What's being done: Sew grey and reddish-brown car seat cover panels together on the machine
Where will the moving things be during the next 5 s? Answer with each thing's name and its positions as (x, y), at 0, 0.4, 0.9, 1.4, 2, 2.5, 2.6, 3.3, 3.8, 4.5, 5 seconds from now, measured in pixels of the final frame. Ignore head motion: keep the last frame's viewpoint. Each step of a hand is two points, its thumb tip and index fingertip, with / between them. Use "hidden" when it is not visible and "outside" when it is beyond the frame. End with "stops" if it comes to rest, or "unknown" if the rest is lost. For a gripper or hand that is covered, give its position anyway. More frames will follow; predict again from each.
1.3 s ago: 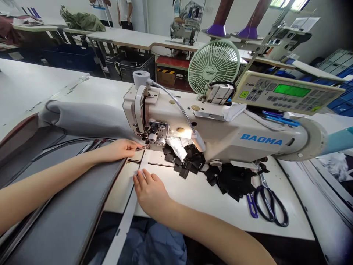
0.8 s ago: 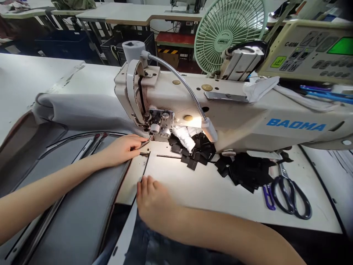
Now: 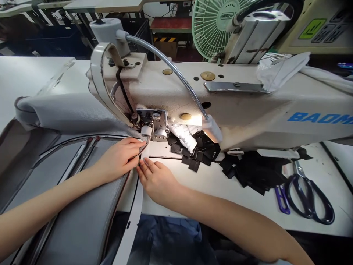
grey and reddish-brown car seat cover: (63, 177) (69, 173) (74, 170) (75, 169) (70, 175) (69, 170) (69, 170) (67, 184) (69, 188) (74, 175) (69, 170)
long white plastic strip with black edge: (135, 213) (135, 208) (138, 207) (136, 205) (128, 210) (128, 217) (129, 217) (128, 226) (127, 238) (134, 226) (125, 235)
left hand: (138, 155)/(135, 162) (137, 155)/(134, 161) (138, 155)/(133, 161) (142, 157)/(146, 153) (142, 155)/(145, 153) (143, 149)/(144, 151) (143, 149)/(143, 151) (133, 172)/(130, 176) (136, 171)/(134, 180) (142, 157)/(145, 157) (141, 156)/(136, 157)
right hand: (143, 180)/(138, 168) (141, 175)/(137, 164) (143, 178)/(137, 168) (141, 175)/(140, 165) (140, 174)/(140, 167) (142, 170)/(140, 161) (142, 170)/(140, 162) (143, 193)/(140, 186) (137, 202)/(138, 199) (143, 184)/(143, 184) (142, 187)/(137, 186)

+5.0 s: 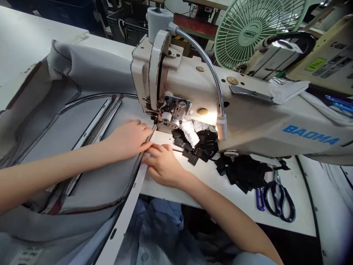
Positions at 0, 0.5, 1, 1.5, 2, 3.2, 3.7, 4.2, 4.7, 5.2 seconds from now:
grey and reddish-brown car seat cover: (83, 140) (72, 149) (81, 150) (95, 139) (98, 128) (93, 123) (87, 116) (78, 94) (82, 104) (84, 98)
long white plastic strip with black edge: (129, 206) (114, 245) (117, 221) (126, 199) (129, 190) (130, 189) (124, 199) (125, 191) (129, 188) (132, 191)
left hand: (149, 141)/(143, 141) (115, 169)/(112, 176) (134, 171)/(128, 178) (143, 154)/(138, 160) (150, 140)/(145, 145) (151, 129)/(149, 134) (140, 126)/(139, 127) (140, 126)/(145, 130) (142, 129)/(147, 131) (138, 131)/(149, 131)
right hand: (146, 169)/(141, 168) (112, 230)/(93, 206) (129, 207)/(126, 193) (139, 181)/(140, 181) (143, 170)/(141, 167) (148, 156)/(147, 157) (124, 174)/(123, 163) (125, 150)/(121, 142) (150, 147)/(147, 140) (151, 149)/(147, 142)

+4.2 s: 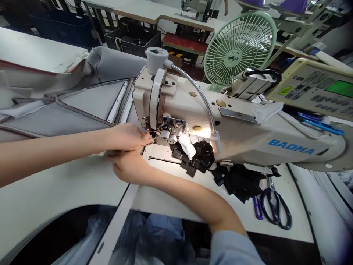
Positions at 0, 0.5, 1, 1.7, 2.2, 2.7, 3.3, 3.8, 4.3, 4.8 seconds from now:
grey and reddish-brown car seat cover: (77, 114) (81, 123) (83, 117) (68, 135) (64, 142) (58, 147) (61, 148) (69, 143) (70, 135) (67, 139)
long white plastic strip with black edge: (122, 210) (127, 206) (130, 209) (130, 206) (126, 220) (125, 251) (121, 225) (126, 214) (118, 221) (122, 227)
left hand: (138, 141)/(142, 144) (139, 143)/(144, 144) (135, 146)/(146, 145) (147, 149)/(147, 150) (134, 163)/(133, 156) (133, 175)/(122, 181) (141, 170)/(130, 176) (148, 158)/(143, 162) (139, 156)/(133, 162) (143, 161)/(142, 165)
right hand: (122, 166)/(118, 158) (147, 160)/(145, 153) (149, 163)/(145, 156) (149, 161)/(145, 155) (140, 175)/(142, 172) (111, 216)/(119, 218) (135, 198)/(132, 185) (146, 174)/(144, 174) (114, 195)/(113, 183) (137, 198)/(135, 195)

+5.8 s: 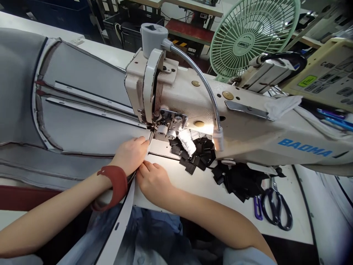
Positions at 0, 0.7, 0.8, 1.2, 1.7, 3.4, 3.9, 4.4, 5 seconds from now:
grey and reddish-brown car seat cover: (61, 125) (61, 119) (58, 118) (53, 114) (53, 112) (67, 110) (64, 122) (65, 142) (68, 148)
long white plastic strip with black edge: (124, 213) (115, 230) (115, 235) (117, 227) (113, 213) (116, 208) (119, 210) (117, 214) (123, 216)
left hand: (142, 147)/(145, 147) (131, 147)/(133, 145) (134, 147)/(133, 147) (140, 151)/(140, 146) (139, 146)/(141, 148) (144, 146)/(145, 142) (142, 143)/(145, 144) (146, 145)/(153, 139) (135, 155)/(147, 143)
right hand: (140, 173)/(138, 175) (117, 198)/(116, 180) (117, 194)/(115, 175) (103, 177)/(106, 167) (133, 181)/(129, 170) unknown

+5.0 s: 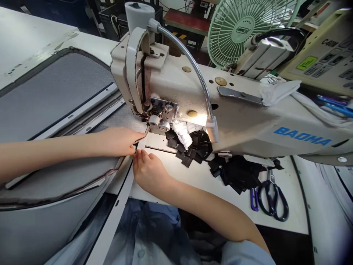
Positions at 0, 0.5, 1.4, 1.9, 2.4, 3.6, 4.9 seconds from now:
grey and reddish-brown car seat cover: (61, 140) (60, 144) (44, 158) (59, 156) (70, 147) (78, 139) (82, 126)
long white plastic strip with black edge: (119, 206) (116, 206) (122, 199) (116, 214) (134, 177) (145, 148) (147, 141)
left hand: (131, 147)/(143, 137) (139, 145)/(147, 136) unknown
right hand: (139, 164)/(135, 156) (138, 158)/(138, 155) (74, 257)/outside (123, 203)/(121, 189) (134, 177)/(135, 173) (138, 161)/(139, 157) (141, 155)/(142, 155)

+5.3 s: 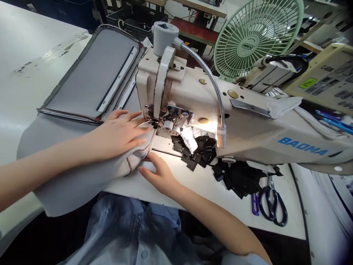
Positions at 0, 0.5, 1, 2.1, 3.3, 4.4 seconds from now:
grey and reddish-brown car seat cover: (91, 125) (89, 121) (95, 117) (108, 98) (105, 94) (105, 98)
left hand: (144, 142)/(150, 135) (130, 156)/(143, 146) (140, 160)/(141, 155) (143, 137)/(150, 133) (148, 142)/(146, 146) (141, 139)/(151, 140)
right hand: (138, 166)/(137, 159) (139, 157)/(139, 159) (155, 164)/(146, 164) (156, 142)/(154, 141) (153, 142)/(149, 132) (183, 134)/(185, 137)

